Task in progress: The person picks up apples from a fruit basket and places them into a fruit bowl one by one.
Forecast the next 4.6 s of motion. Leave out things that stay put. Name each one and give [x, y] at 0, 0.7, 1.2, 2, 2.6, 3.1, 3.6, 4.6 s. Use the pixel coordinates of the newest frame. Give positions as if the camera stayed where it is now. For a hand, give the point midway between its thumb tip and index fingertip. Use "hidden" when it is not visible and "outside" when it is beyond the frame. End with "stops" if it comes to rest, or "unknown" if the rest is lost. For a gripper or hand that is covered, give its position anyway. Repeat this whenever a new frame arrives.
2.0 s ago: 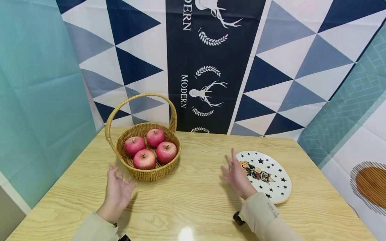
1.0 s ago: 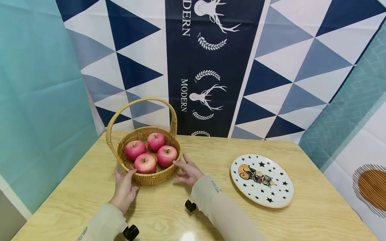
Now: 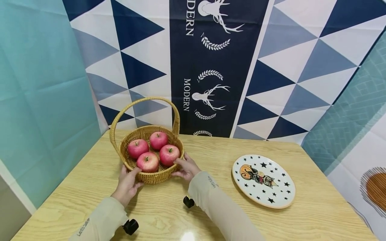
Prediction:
wicker basket with handle: [151, 153] [159, 156] [173, 161] [189, 172] stops
red apple: [169, 155] [177, 158] [191, 163] [209, 178] [208, 177] [208, 177] [208, 177] [205, 180]
red apple: [148, 163] [155, 167] [170, 172] [184, 184] stops
red apple: [138, 149] [145, 152] [158, 156] [173, 164] stops
left hand: [140, 164] [149, 167] [164, 173] [176, 185] [146, 154] [163, 141] [169, 140] [170, 140]
right hand: [184, 156] [193, 160] [207, 165] [226, 182] [235, 164] [236, 157] [216, 168] [207, 181]

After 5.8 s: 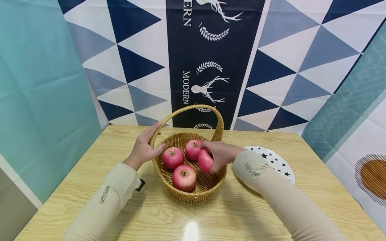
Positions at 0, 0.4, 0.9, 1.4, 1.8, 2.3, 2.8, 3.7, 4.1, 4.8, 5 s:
red apple: [207, 161] [210, 159] [230, 153] [251, 151] [270, 151] [287, 153] [284, 155] [278, 162] [279, 162] [283, 164] [283, 164]
right hand: [212, 161] [214, 158] [233, 153] [256, 152] [274, 152] [289, 154] [287, 155] [282, 161] [282, 160] [247, 142] [237, 145]

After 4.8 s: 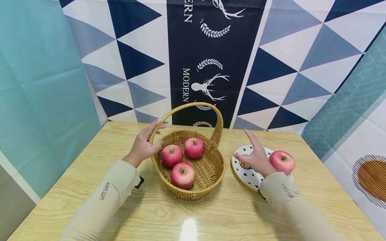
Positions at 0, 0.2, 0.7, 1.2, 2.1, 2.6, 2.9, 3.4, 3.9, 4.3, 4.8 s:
red apple: [183, 175] [183, 175] [183, 175] [183, 175] [180, 177] [179, 175] [180, 175] [183, 170] [188, 161] [192, 157] [207, 149]
right hand: [246, 141] [236, 144] [209, 148] [194, 163] [185, 173] [185, 173] [186, 172] [190, 166] [194, 157] [198, 154] [214, 146]

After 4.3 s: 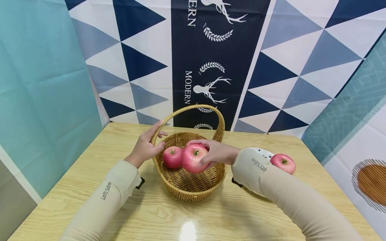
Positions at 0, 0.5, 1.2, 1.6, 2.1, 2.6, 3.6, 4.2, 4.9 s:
red apple: [195, 158] [209, 150] [246, 149] [259, 155] [264, 157] [259, 156] [254, 153] [251, 153] [251, 151]
right hand: [200, 156] [216, 148] [253, 147] [267, 152] [271, 155] [267, 152] [261, 148] [258, 151] [258, 146]

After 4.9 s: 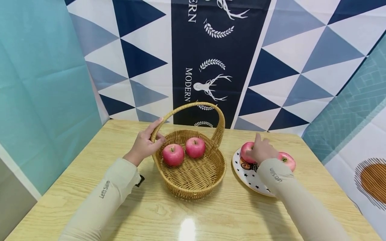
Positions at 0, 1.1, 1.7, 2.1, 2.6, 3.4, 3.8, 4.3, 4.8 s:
red apple: [173, 155] [173, 155] [173, 155] [173, 155] [173, 155] [171, 159] [178, 161] [193, 157] [203, 157]
right hand: [258, 144] [220, 152] [200, 157] [186, 156] [173, 145] [177, 160] [185, 161] [198, 158] [208, 157]

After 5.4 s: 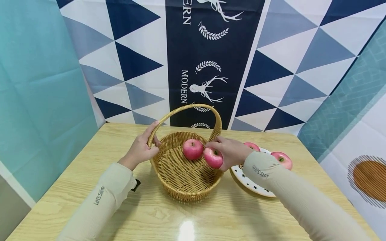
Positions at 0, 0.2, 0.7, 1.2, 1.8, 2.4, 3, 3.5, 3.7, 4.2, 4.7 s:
red apple: [213, 157] [220, 155] [244, 157] [265, 165] [283, 179] [284, 181] [282, 180] [273, 178] [273, 178] [275, 181] [275, 181]
right hand: [218, 158] [224, 157] [248, 159] [269, 168] [286, 180] [287, 183] [284, 180] [277, 178] [276, 177] [276, 165] [264, 155]

